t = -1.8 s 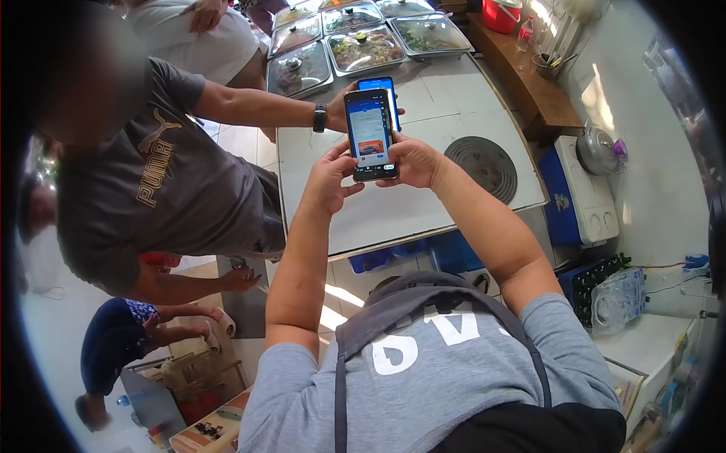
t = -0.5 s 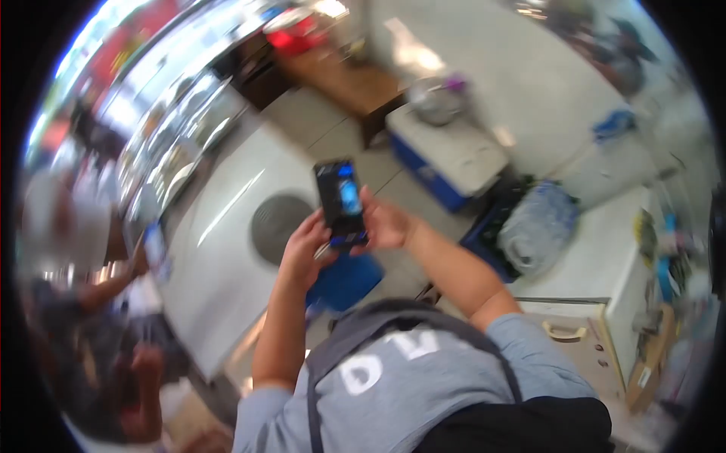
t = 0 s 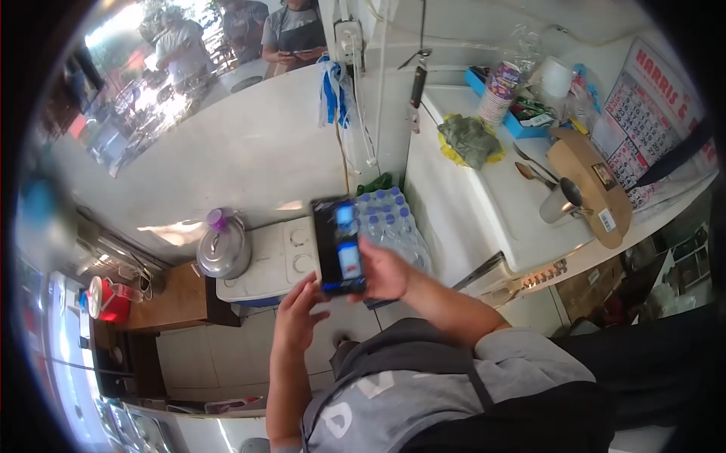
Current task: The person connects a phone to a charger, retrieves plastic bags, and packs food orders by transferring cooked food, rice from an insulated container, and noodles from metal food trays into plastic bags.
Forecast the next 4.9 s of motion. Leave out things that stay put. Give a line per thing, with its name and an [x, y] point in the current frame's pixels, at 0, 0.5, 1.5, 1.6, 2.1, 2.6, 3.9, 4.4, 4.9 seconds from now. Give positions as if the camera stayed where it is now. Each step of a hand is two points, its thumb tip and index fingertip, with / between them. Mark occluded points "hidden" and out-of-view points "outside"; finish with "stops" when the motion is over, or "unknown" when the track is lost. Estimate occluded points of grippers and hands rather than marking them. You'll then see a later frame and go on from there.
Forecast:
black smartphone: [338, 247] [381, 213] [394, 110] [394, 104] [388, 103] [391, 97] hidden hidden hidden
white charging cable: [363, 136] [363, 136] [351, 126] [349, 117] [345, 106] [351, 101] hidden hidden hidden
left hand: [308, 286]/[312, 272] [318, 191]/[328, 184] [366, 142]/[368, 148] [367, 135]/[369, 141] [366, 125]/[367, 131] [371, 121]/[370, 127] [185, 365]/[187, 367] [138, 451]/outside outside
right hand: [365, 235]/[332, 255] [413, 210]/[373, 206] [401, 102]/[385, 107] [403, 95]/[386, 98] [401, 94]/[382, 94] [400, 91]/[381, 91] [280, 203]/[290, 204] [153, 252]/[155, 256] [104, 364]/[106, 364]

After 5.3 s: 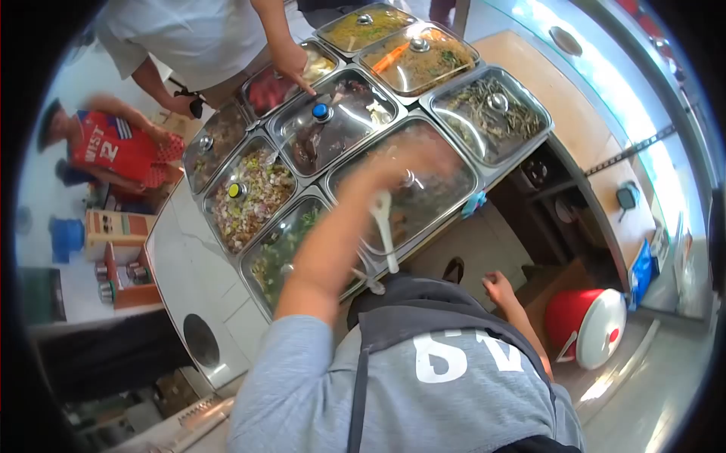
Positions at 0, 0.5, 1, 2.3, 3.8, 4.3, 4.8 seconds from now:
white cooler lid with red knob: [602, 328] [602, 328] [602, 328] [604, 329] [651, 291] hidden hidden
left hand: [416, 197]/[420, 199] [203, 250]/[196, 258] [334, 108]/[323, 100] [568, 238]/[571, 237] [554, 284]/[549, 278] [453, 428]/[455, 426] [286, 448]/[286, 448]
right hand: [483, 282]/[487, 277] [552, 256]/[551, 257] [492, 316]/[495, 314] [605, 336]/[612, 340] [566, 323]/[564, 316] [385, 410]/[378, 407] [286, 400]/[288, 395]

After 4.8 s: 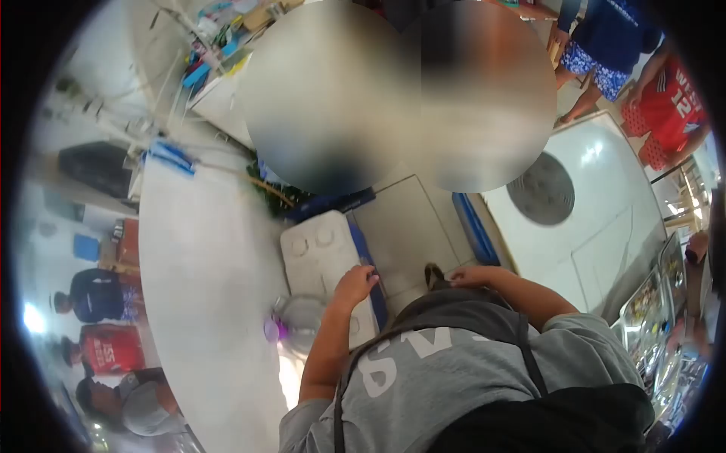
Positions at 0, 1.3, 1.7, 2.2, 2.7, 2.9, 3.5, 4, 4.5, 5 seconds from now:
white bundle of plastic bags: hidden outside outside outside outside outside outside [376, 1] [377, 113] [352, 371]
left hand: [375, 278]/[369, 271] outside/[353, 1] outside [314, 1]/[313, 3] outside outside [373, 0]/[377, 3] [444, 40]/[446, 43] [474, 79]/[477, 86] [589, 227]/[590, 235]
right hand: [450, 288]/[447, 281] outside outside outside outside outside outside outside [368, 105]/[352, 119] [344, 387]/[328, 397]

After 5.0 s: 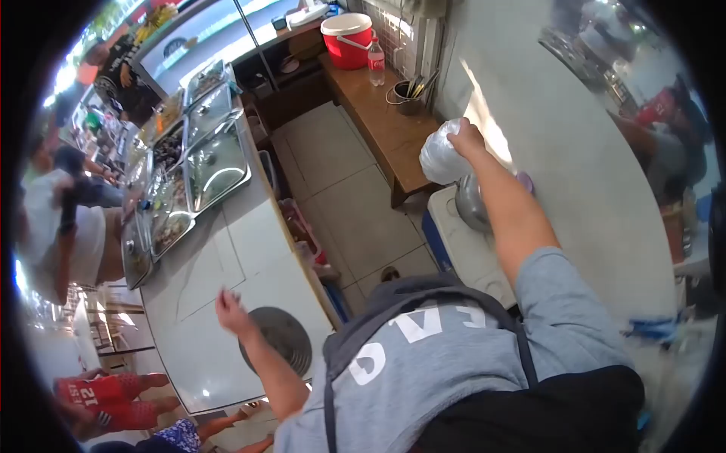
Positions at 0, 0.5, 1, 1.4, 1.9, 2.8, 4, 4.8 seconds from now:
glass tray lid with blue knob: hidden [153, 213] [153, 213] [153, 213] [153, 213] [153, 213] [152, 206] [163, 157]
white bundle of plastic bags: [446, 154] [429, 121] [424, 101] hidden hidden hidden hidden hidden
clear plastic bag: hidden hidden hidden [296, 13] [205, 57] [203, 64] [152, 149] [168, 89]
dark glazed sausage: hidden hidden hidden hidden hidden hidden [161, 156] [160, 94]
left hand: [229, 294]/[229, 288] [321, 143]/[320, 144] [292, 96]/[292, 96] [263, 54]/[269, 58] [205, 59]/[199, 60] [190, 71]/[193, 66] [148, 184]/[145, 191] [156, 149]/[153, 153]
right hand: [450, 137]/[461, 125] [435, 109]/[439, 99] [440, 84]/[445, 81] [299, 14]/[298, 13] [218, 41]/[215, 44] [205, 63]/[201, 69] [157, 154]/[156, 158] [160, 89]/[157, 94]

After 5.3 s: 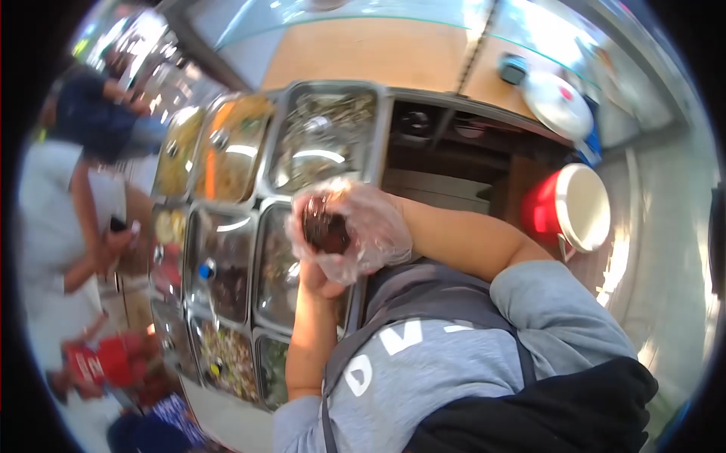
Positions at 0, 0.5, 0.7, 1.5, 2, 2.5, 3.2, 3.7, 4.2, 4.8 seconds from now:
clear plastic bag: [349, 230] [426, 176] [466, 174] [558, 200] [508, 186] [343, 336] [304, 401] [290, 425] stops
dark glazed sausage: [324, 226] [485, 179] [501, 180] [507, 200] [512, 215] [352, 357] [308, 410] [291, 429] stops
left hand: [312, 233]/[317, 203] [391, 187]/[379, 169] [506, 185]/[504, 141] [583, 214]/[581, 201] [486, 190]/[486, 187] [329, 389]/[321, 386] outside [265, 429]/[252, 423] [456, 236]/[459, 203] [517, 188]/[514, 175]
right hand: [335, 205]/[308, 225] [508, 176]/[495, 162] [524, 180]/[518, 169] [561, 227]/[557, 200] [533, 191]/[521, 188] [352, 391]/[342, 386] outside [432, 362]/[431, 349] [576, 210]/[574, 209] [546, 222]/[548, 220]

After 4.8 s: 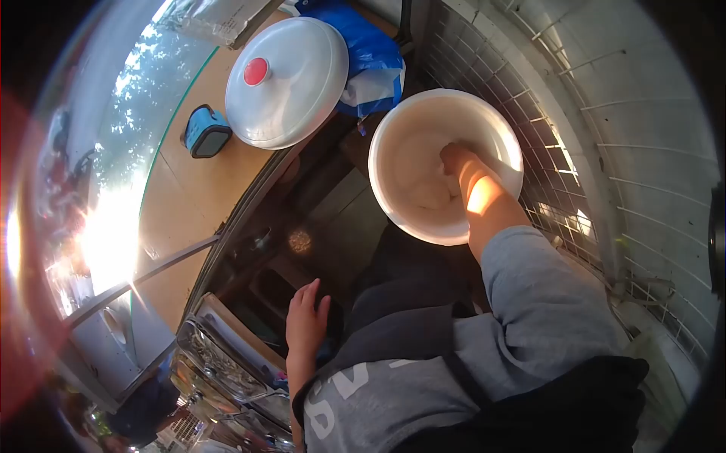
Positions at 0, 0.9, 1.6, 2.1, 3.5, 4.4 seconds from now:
white bundle of plastic bags: hidden [561, 375] [549, 358] stops
wrapped portion of white rice: hidden [403, 421] outside outside outside hidden
clear plastic bag: hidden hidden [554, 452] outside outside hidden
left hand: [325, 299]/[314, 281] [383, 426]/[409, 403] outside/[493, 449] outside outside outside
right hand: [446, 171]/[448, 160] [546, 376]/[555, 371] [571, 451]/[570, 447] outside outside outside

